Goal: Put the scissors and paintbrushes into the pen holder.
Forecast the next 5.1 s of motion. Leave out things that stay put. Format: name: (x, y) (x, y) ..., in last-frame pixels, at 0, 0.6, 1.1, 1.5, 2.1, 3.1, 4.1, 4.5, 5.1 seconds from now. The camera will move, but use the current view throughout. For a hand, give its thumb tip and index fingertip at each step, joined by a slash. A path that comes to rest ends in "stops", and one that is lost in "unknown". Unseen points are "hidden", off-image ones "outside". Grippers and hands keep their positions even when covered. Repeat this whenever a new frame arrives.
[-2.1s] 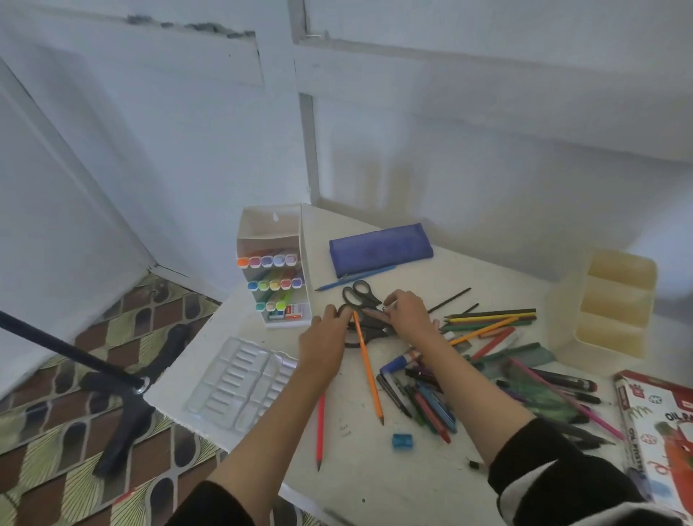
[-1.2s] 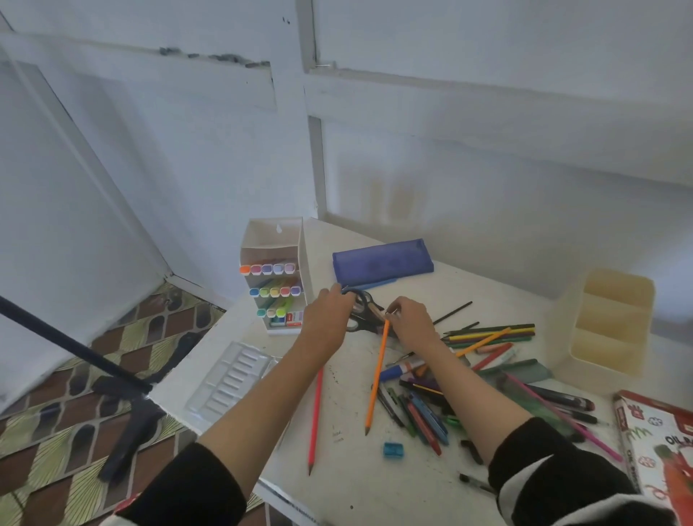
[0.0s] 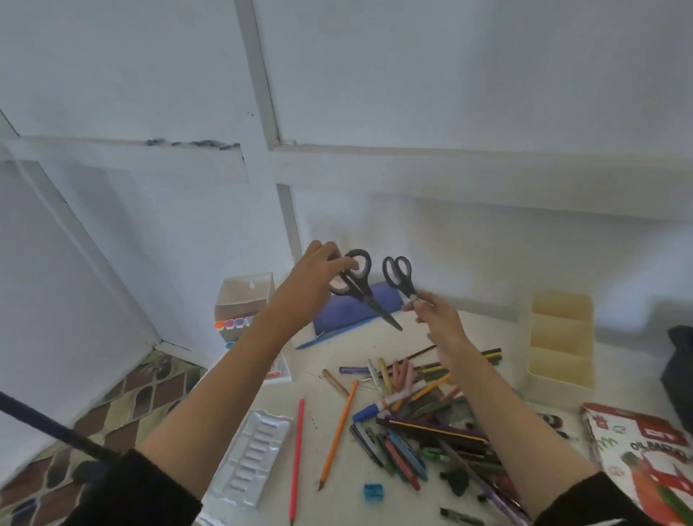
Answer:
large black scissors: (363, 292) (537, 269) (528, 287) (555, 289) stops
small black scissors: (404, 283) (630, 255) (566, 290) (593, 264) (558, 298) stops
thin black paintbrush: (416, 355) (416, 355) (416, 355) (416, 355) (416, 355) (416, 355) (386, 366) (373, 371) (351, 353)
left hand: (309, 284)/(347, 273) (507, 261)/(535, 246) (526, 275)/(536, 269) (523, 282)/(532, 260) (437, 343)/(450, 335) (383, 381)/(392, 373) (350, 377)/(356, 374) (328, 375)/(333, 377) (311, 342)/(317, 343)
right hand: (416, 300)/(412, 293) (611, 286)/(603, 271) (559, 291)/(547, 285) (590, 255)/(580, 250) (580, 325)/(569, 306) (506, 402)/(490, 388) (428, 355)/(421, 348) (408, 351)/(411, 349) (411, 353)/(408, 353)

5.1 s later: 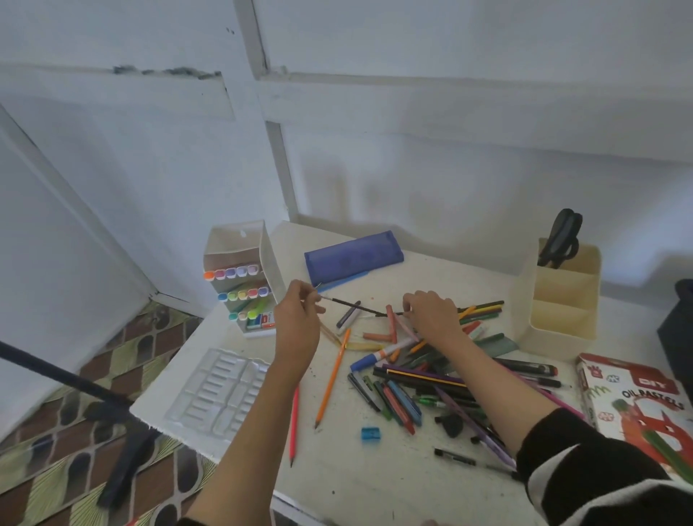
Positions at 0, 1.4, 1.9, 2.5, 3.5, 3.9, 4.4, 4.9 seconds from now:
thin black paintbrush: (349, 305) (599, 231) (609, 244) (621, 260) stops
thin black paintbrush: (401, 313) (628, 228) (623, 245) (616, 264) stops
white marker with red cap: (532, 448) (532, 448) (532, 448) (544, 453) (546, 289) stops
black marker with red cap: (526, 368) (526, 368) (526, 368) (521, 368) (606, 273) (563, 277) (608, 309) (608, 309)
left hand: (308, 293)/(314, 294) (622, 192)/(630, 193) (530, 237)/(543, 230) (527, 440)/(526, 424) (535, 289)/(537, 285) (539, 286)/(537, 265) (406, 346)/(414, 340) (372, 398)/(389, 388)
right hand: (410, 305)/(407, 305) (629, 227)/(615, 228) (599, 275)/(588, 261) (542, 377)/(531, 356) (589, 303)/(591, 290) (546, 296)/(537, 291) (565, 334)/(559, 308) (494, 374)/(480, 369)

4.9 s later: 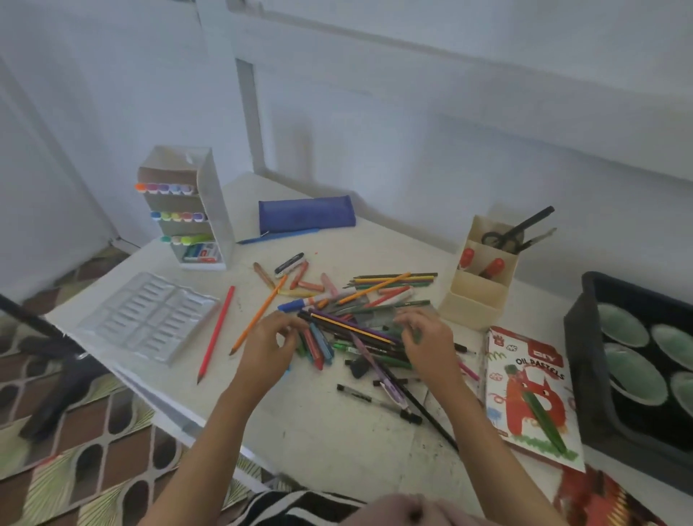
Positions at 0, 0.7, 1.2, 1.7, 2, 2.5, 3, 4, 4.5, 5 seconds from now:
white marker with blue cap: (305, 303) (312, 302) (311, 285) (362, 256) (452, 211) (477, 255) stops
white marker with black cap: hidden (381, 301) (388, 301) (471, 222) (524, 223) (499, 262) stops
left hand: (290, 334)/(307, 327) (293, 310)/(298, 297) (302, 282)/(302, 272) (366, 243)/(359, 244) (450, 198)/(449, 197) (465, 229)/(467, 221) (346, 308)/(357, 301) (323, 347)/(327, 343) (323, 341)/(330, 333) (343, 299)/(343, 298)
right hand: (406, 328)/(394, 321) (398, 301)/(387, 292) (398, 300)/(393, 294) (458, 232)/(458, 234) (511, 223)/(513, 227) (510, 228)/(505, 225) (447, 313)/(437, 309) (424, 353)/(413, 341) stops

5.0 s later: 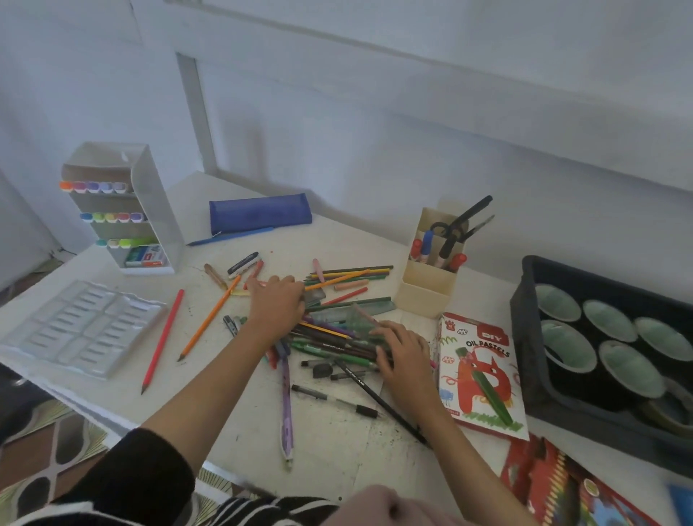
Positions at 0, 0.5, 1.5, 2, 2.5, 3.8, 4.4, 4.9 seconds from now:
black marker: (307, 300) (310, 301) (477, 244) (457, 249) (419, 231) stops
clear pen with black cap: (334, 401) (334, 401) (334, 401) (334, 401) (334, 401) (334, 365) (310, 309) (401, 253)
clear pen with black cap: (352, 375) (352, 375) (352, 375) (352, 375) (352, 375) (360, 350) (386, 302) (440, 257)
left hand: (298, 296)/(299, 295) (299, 299)/(293, 293) (382, 252)/(392, 238) (341, 282)/(357, 282) (307, 304)/(323, 306) (307, 352)/(313, 350) (290, 291)/(297, 289) (386, 241)/(390, 240)
right hand: (380, 347)/(370, 335) (378, 346)/(370, 322) (459, 258)/(470, 249) (459, 245)/(463, 237) (431, 270)/(439, 252) (349, 352)/(343, 340) (393, 290)/(398, 273) (448, 238)/(454, 225)

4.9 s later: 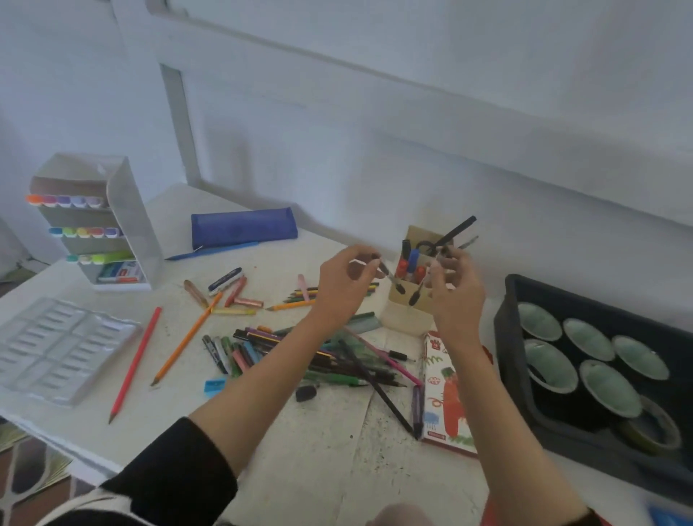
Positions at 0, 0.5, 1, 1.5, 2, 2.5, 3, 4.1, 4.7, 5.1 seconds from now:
clear pen with black cap: (388, 274) (391, 290) stops
clear pen with black cap: (427, 277) (392, 299) stops
clear pen with black grip: hidden (308, 385) (294, 386) (296, 381) (296, 350) (343, 317) (385, 280) (399, 290) stops
black-capped pen: (390, 354) (390, 354) (390, 354) (373, 350) (384, 352) (429, 325) (424, 284) (412, 305) stops
slim pen with black cap: hidden hidden hidden hidden hidden hidden hidden (374, 356) (397, 342) (393, 348)
left hand: (373, 261)/(377, 260) (349, 288)/(363, 272) (283, 393)/(287, 386) (295, 378)/(293, 373) (276, 330)/(283, 329) (312, 294)/(319, 291) (385, 275)/(390, 268) (292, 374)/(307, 364) (323, 364)/(319, 362) (329, 366)/(327, 357)
right hand: (434, 258)/(440, 245) (405, 286)/(402, 265) (330, 384)/(326, 371) (374, 352)/(366, 347) (396, 352)/(392, 349) (425, 331)/(423, 322) (419, 283)/(416, 279) (389, 363)/(387, 361) (414, 353)/(406, 339) (413, 363)/(404, 349)

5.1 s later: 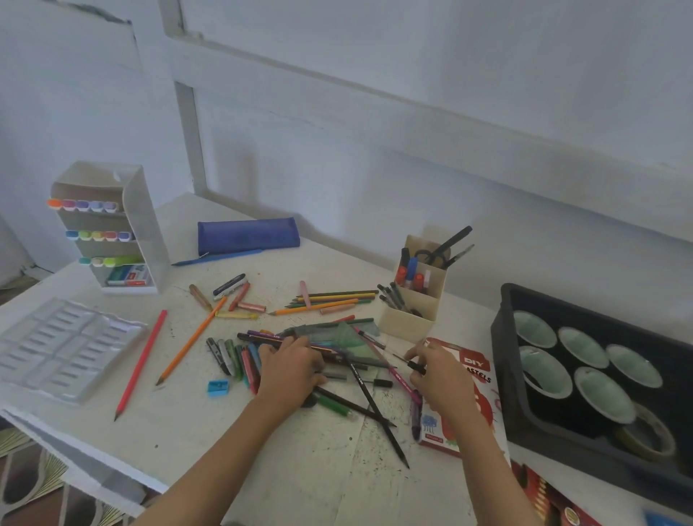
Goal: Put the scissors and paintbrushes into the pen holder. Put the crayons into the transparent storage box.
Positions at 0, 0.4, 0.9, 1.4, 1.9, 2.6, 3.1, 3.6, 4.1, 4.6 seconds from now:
slim pen with black cap: (392, 352) (415, 310) (433, 285) (420, 287) (412, 295) (412, 294) (412, 294) (412, 294) hidden hidden
gray pen with black cap: (355, 380) (328, 345) (395, 294) (395, 292) (390, 287) (396, 298) (396, 298) (396, 298) hidden hidden
left hand: (329, 369)/(327, 360) (316, 326)/(319, 323) (388, 286)/(388, 279) (396, 277)/(398, 271) (396, 284)/(397, 278) (350, 337)/(368, 317) (298, 434)/(312, 409) (216, 438)/(231, 413) (18, 406)/(40, 379) (93, 397)/(95, 348)
right hand: (411, 368)/(403, 354) (402, 342)/(402, 331) (425, 295)/(425, 292) (418, 306)/(417, 303) (419, 321)/(415, 307) (413, 356)/(403, 353) (417, 357)/(413, 357) (320, 445)/(306, 438) (119, 410)/(108, 398) (160, 383)/(166, 361)

